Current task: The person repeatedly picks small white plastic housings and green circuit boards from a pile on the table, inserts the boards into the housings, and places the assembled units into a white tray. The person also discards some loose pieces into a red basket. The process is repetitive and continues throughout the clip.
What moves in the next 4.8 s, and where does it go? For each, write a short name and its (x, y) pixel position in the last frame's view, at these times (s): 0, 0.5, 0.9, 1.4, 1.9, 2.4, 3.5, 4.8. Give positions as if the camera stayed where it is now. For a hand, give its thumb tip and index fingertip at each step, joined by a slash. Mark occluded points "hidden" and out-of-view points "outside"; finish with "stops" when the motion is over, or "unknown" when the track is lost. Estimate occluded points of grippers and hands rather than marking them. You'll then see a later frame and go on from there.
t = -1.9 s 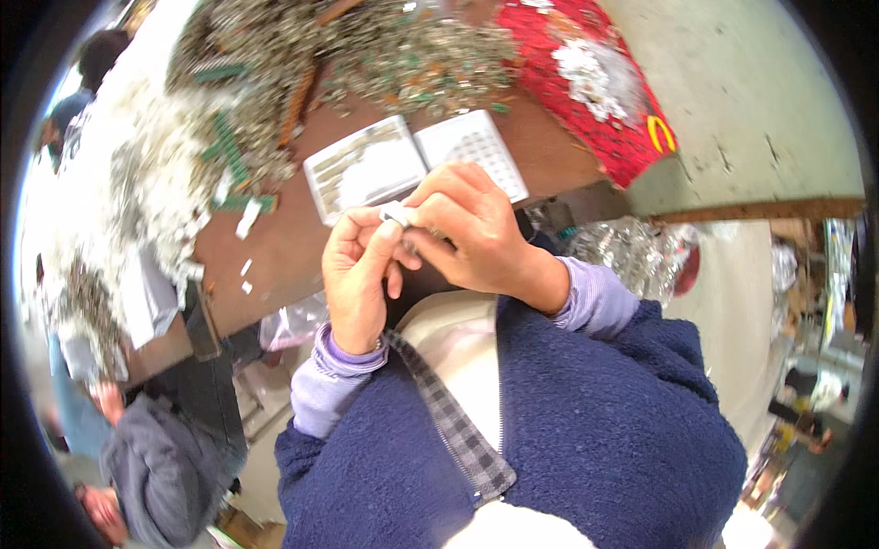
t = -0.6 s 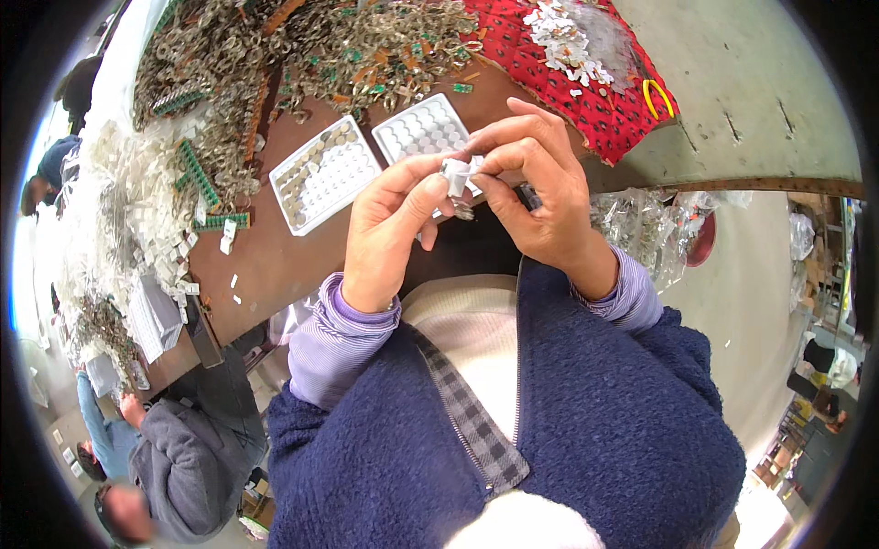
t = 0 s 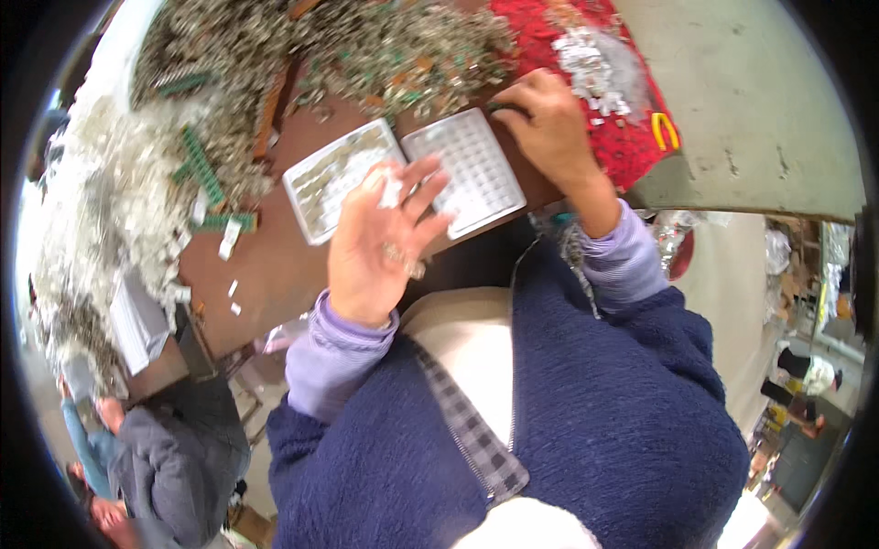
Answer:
white plastic housing with LED wire: (390, 192) (470, 197) (344, 232) (358, 231) hidden hidden hidden hidden
white hinged plastic housing: (229, 239) (229, 239) (229, 239) (229, 239) (231, 235) (298, 233) (344, 223) (399, 183)
small green circuit board with coiled wire: (494, 107) (493, 171) (410, 226) (392, 195) (370, 230) (323, 245) (359, 228) (399, 198)
left hand: (366, 189)/(396, 172) (477, 184)/(483, 172) (364, 222)/(362, 198) (385, 212)/(384, 202) (246, 244)/(229, 237) (317, 255)/(298, 240) (354, 239)/(355, 237) (414, 218)/(398, 185)
right hand: (493, 107)/(497, 97) (485, 183)/(508, 137) (412, 232)/(422, 206) (402, 214)/(403, 189) (388, 226)/(378, 220) (338, 247)/(338, 247) (408, 237)/(409, 235) (424, 197)/(411, 185)

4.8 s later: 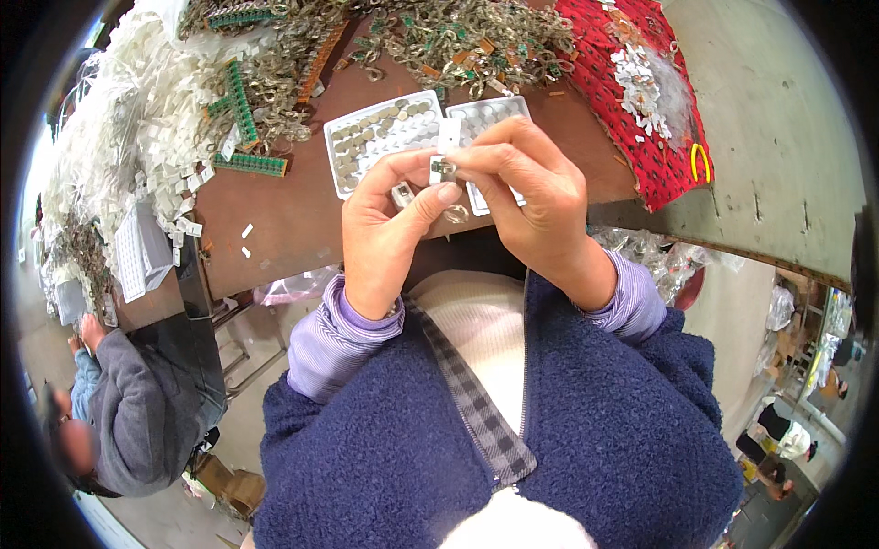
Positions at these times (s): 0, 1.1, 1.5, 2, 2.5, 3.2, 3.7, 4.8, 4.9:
white hinged plastic housing: (445, 152) (433, 163) (431, 171) (507, 185) (538, 123) (520, 180) (396, 153) (400, 176) (377, 182)
small green circuit board with coiled wire: (441, 167) (431, 176) (427, 183) hidden hidden hidden hidden hidden hidden
small green circuit board with coiled wire: hidden hidden hidden hidden hidden hidden (511, 85) (456, 158) (464, 166)
small white plastic tab: hidden hidden hidden hidden (640, 137) (531, 177) hidden hidden hidden
left hand: (452, 190)/(441, 156) (447, 192)/(441, 172) (424, 197)/(433, 176) (483, 183)/(482, 173) (523, 125)/(531, 124) (505, 179)/(513, 173) (375, 134)/(416, 141) (452, 169)/(440, 152) (430, 172)/(419, 157)
right hand: (467, 171)/(459, 156) (453, 172)/(452, 162) (447, 170)/(443, 152) (498, 210)/(514, 188) (634, 144)/(641, 140) (537, 189)/(549, 185) (513, 89)/(520, 80) (479, 168)/(484, 148) (474, 181)/(477, 164)

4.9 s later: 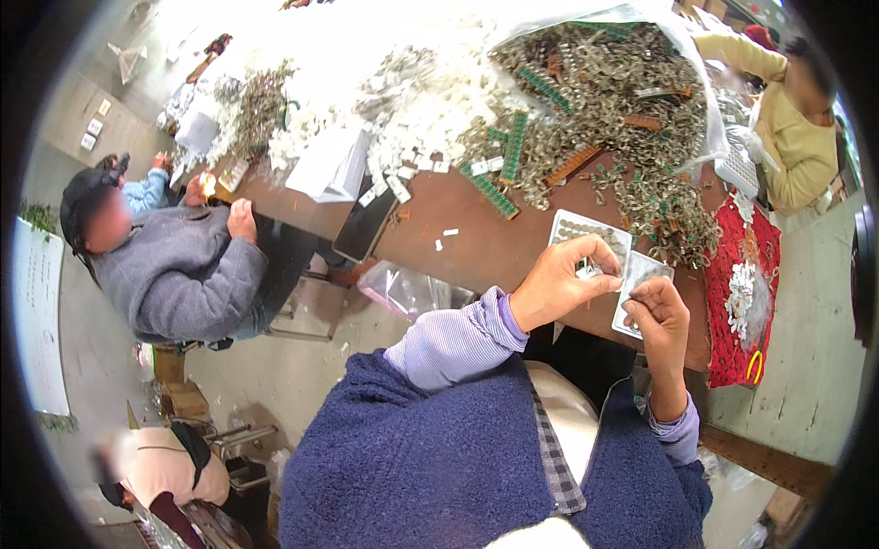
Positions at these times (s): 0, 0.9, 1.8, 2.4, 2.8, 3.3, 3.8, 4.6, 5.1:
white hinged plastic housing: (486, 166) (471, 160) (617, 264) (602, 281) (609, 300) (577, 265) (572, 242) (622, 278) (571, 237)
small green circuit board with coiled wire: (626, 294) (602, 282) (624, 281) (610, 291) (604, 311) (581, 284) (569, 251) (609, 286) (565, 249)
left hand: (615, 285)/(611, 272) (478, 164)/(466, 153) (610, 287)/(611, 260) (600, 298)/(596, 272) (599, 318)/(596, 299) (573, 282)/(573, 274) (560, 253)/(568, 246) (609, 299)/(613, 283) (565, 255)/(570, 250)
right hand: (626, 306)/(635, 296) (610, 292)/(610, 291) (631, 289)/(630, 287) (615, 292)/(616, 299) (612, 326)/(615, 320) (589, 294)/(597, 290) (617, 247)/(613, 236) (627, 290)/(627, 279) (612, 241)/(607, 232)

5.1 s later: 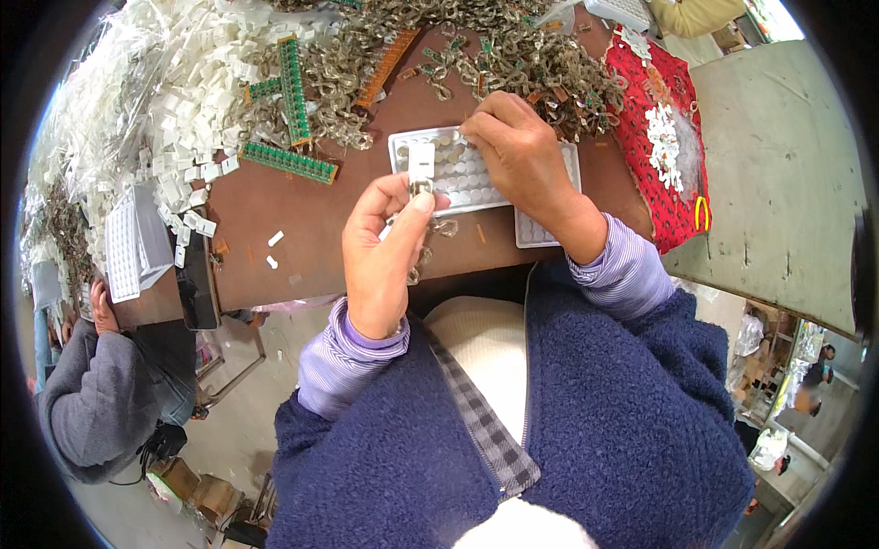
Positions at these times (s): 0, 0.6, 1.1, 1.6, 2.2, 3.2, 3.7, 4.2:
white hinged plastic housing: (420, 169) (523, 193) (501, 205) (567, 219) (608, 197) (588, 227) (523, 205) (571, 211)
small green circuit board with coiled wire: (420, 188) (507, 208) (489, 218) (556, 216) hidden hidden hidden hidden
small white plastic tab: hidden hidden hidden hidden (656, 185) (605, 234) hidden hidden
left hand: (423, 197)/(426, 184) (518, 222)/(516, 207) (489, 228)/(495, 210) (557, 224)/(557, 208) (609, 196)/(606, 197) (575, 232)/(583, 214) (514, 171)/(539, 188) (594, 211)/(602, 185)
right hand: (480, 139)/(469, 133) (547, 218)/(539, 203) (534, 208)/(530, 179) (582, 219)/(596, 219) (644, 199)/(658, 188) (602, 238)/(614, 243) (569, 143)/(584, 143) (608, 180)/(602, 169)

